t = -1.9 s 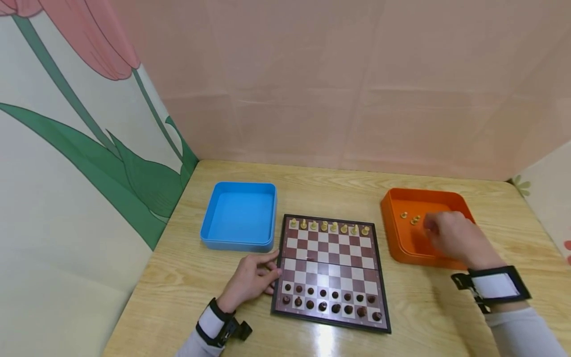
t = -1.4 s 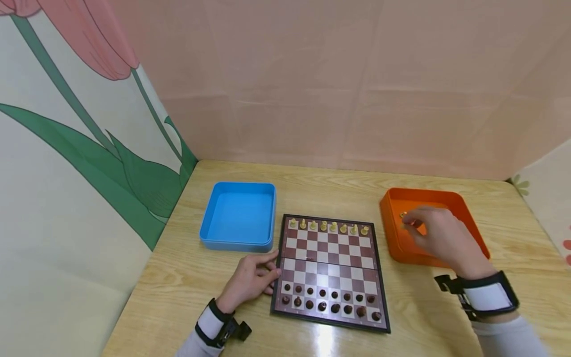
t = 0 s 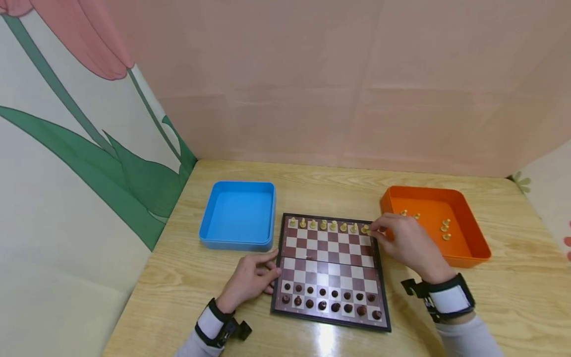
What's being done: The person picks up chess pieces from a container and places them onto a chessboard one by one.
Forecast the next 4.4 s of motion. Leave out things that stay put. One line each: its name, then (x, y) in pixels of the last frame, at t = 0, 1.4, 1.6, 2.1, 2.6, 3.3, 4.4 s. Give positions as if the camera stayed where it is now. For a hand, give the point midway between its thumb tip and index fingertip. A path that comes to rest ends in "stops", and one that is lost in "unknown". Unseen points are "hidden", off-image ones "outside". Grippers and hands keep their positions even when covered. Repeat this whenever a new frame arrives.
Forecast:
right hand: (385, 235) (380, 241) (380, 241) (383, 238) (396, 230) (428, 221) (461, 235)

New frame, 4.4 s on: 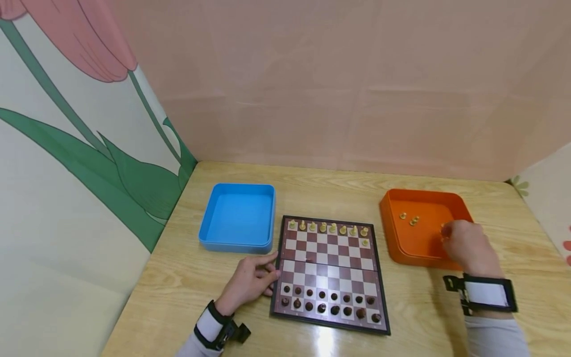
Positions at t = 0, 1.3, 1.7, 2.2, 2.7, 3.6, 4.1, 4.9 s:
cream chess pawn: (445, 236) (427, 228) (403, 224) (380, 230) (360, 237) (354, 241) stops
right hand: (460, 238) (440, 225) (419, 224) (395, 231) (375, 237) (370, 242) (369, 243) (378, 236)

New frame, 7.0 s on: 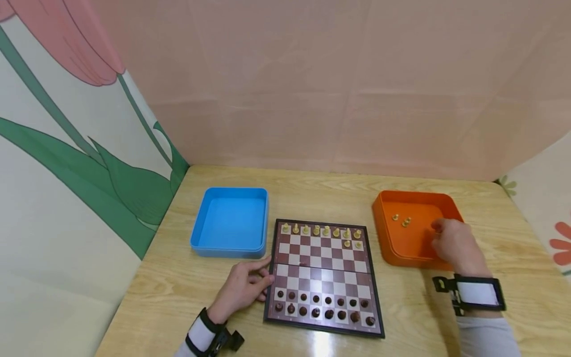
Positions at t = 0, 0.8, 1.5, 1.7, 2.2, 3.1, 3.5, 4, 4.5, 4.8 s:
cream chess pawn: (434, 230) (429, 231) (380, 216) (369, 214) (347, 228) (336, 239) stops
right hand: (449, 232) (441, 230) (398, 216) (386, 216) (363, 228) (351, 243) (350, 244) (350, 244) (352, 240) (365, 230)

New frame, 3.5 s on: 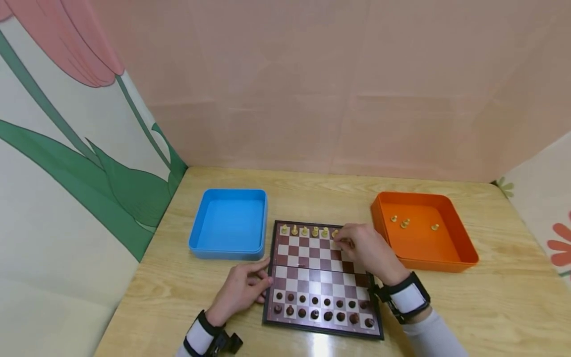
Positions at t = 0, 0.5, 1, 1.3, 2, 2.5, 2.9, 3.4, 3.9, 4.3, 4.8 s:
cream chess pawn: (403, 225) (403, 225) (403, 225) (403, 225) (403, 225) (403, 225) (404, 226) (403, 227) (402, 228) (400, 222) (378, 218)
right hand: (349, 246) (349, 246) (351, 241) (364, 232) (408, 215) (416, 225) (417, 228) (418, 231) (418, 230) (415, 223) (395, 220)

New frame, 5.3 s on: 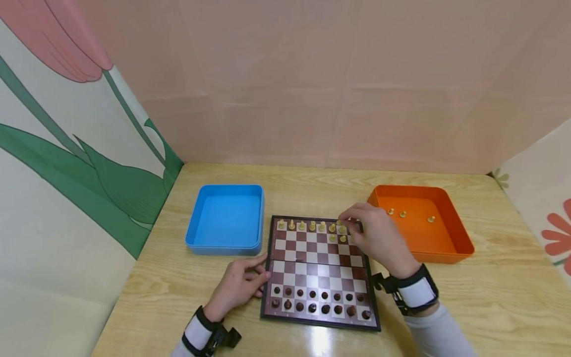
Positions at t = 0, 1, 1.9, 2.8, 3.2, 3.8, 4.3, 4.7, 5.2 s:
cream chess pawn: (340, 222) (323, 236) stops
right hand: (355, 223) (337, 236) (336, 238) (370, 216) (387, 209) (407, 209) (417, 220) stops

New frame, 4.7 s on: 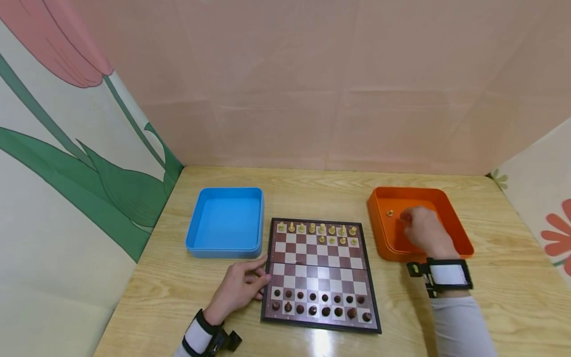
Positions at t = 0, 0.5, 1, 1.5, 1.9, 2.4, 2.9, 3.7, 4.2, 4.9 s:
cream chess pawn: (402, 217) (402, 218) (403, 216) (397, 213) (378, 213) (342, 214) (314, 229) (311, 239) stops
right hand: (419, 223) (419, 224) (418, 218) (413, 212) (394, 211) (359, 212) (331, 227) (324, 237) stops

